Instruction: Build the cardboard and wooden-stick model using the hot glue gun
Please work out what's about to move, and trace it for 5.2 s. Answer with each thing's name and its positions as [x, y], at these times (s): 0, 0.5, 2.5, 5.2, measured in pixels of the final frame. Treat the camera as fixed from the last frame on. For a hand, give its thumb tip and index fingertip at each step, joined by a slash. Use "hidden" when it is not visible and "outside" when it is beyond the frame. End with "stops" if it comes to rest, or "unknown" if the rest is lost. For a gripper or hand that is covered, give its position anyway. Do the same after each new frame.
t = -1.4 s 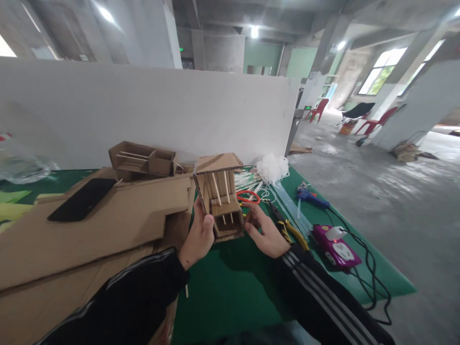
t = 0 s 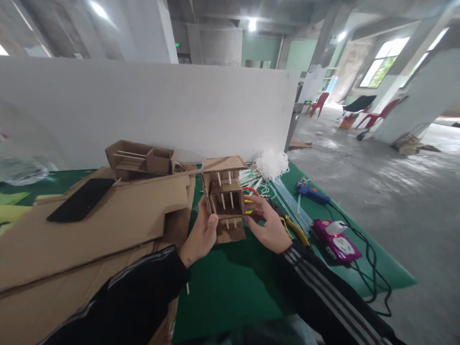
tiered cardboard and wooden-stick model: [224, 199] [233, 205] [229, 199] [235, 201]
right hand: [246, 217]/[244, 198] [246, 218]/[247, 197] [242, 220]/[243, 221] [242, 219]/[238, 223]

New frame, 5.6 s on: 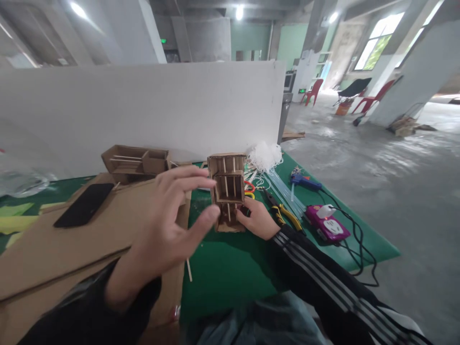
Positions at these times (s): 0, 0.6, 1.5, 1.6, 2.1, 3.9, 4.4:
tiered cardboard and wooden-stick model: [228, 192] [218, 204] [232, 175] [232, 177] [229, 194] [223, 199] [225, 199]
left hand: [208, 198]/[208, 178] [200, 198]/[199, 168] [224, 206]/[217, 191] [227, 210]/[226, 196] [230, 219]/[225, 204] [220, 215]/[210, 186] [222, 215]/[212, 188]
right hand: [236, 210]/[234, 211] [243, 206]/[242, 211] [248, 181]/[242, 168] [249, 182]/[245, 168] [247, 197]/[242, 182] unknown

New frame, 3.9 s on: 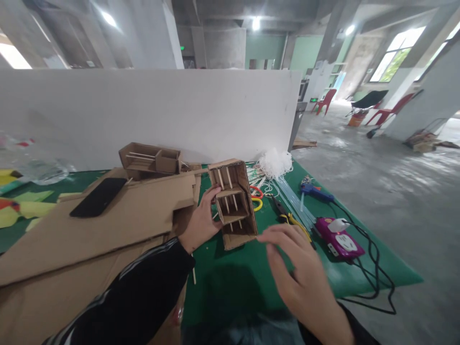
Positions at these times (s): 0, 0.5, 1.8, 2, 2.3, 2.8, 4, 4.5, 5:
left hand: [228, 219]/[220, 189] [230, 219]/[223, 191] [224, 215]/[217, 199] [224, 218]/[224, 218] [233, 221]/[233, 225] [236, 225]/[232, 227] [236, 226]/[235, 224] stops

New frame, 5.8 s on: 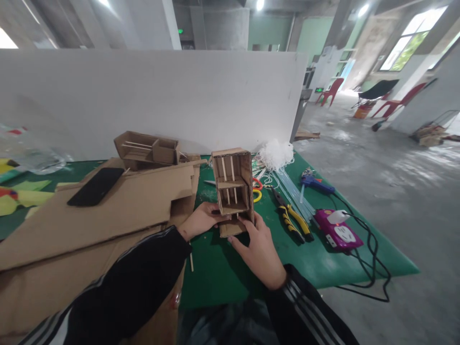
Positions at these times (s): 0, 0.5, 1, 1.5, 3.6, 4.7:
blue hot glue gun: [316, 182] [316, 182] [316, 182] [316, 182] [316, 244] [261, 244]
left hand: [234, 217]/[232, 217] [233, 219]/[231, 219] [233, 219]/[231, 219] [233, 218]/[232, 219] [235, 221]/[220, 227] [233, 219]/[228, 226]
right hand: [234, 236]/[237, 219] [235, 236]/[237, 219] [235, 237]/[237, 219] [234, 237]/[238, 217] [317, 251]/[304, 237] [268, 239]/[265, 239]

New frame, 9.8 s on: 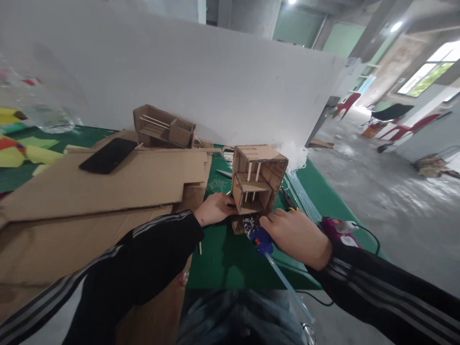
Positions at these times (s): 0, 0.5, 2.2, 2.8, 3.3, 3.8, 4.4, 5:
tiered cardboard and wooden-stick model: [256, 187] [255, 187] [259, 189] [260, 190] [272, 192] [270, 188] [256, 183] [254, 184]
blue hot glue gun: [261, 239] [263, 239] [265, 240] [269, 240] [273, 241] [272, 237] [267, 231] [272, 230]
left hand: [243, 212]/[240, 213] [242, 211]/[240, 214] [243, 215]/[244, 214] [238, 210]/[237, 216] [240, 204]/[245, 180] [241, 196]/[280, 178] [235, 194]/[255, 174] [241, 197]/[253, 174]
right hand: [273, 227]/[268, 229] [275, 230]/[269, 231] [277, 231]/[270, 232] [282, 234]/[274, 233] [282, 236]/[276, 232] [280, 238]/[276, 231] [275, 231]/[274, 225] [280, 231]/[277, 226]

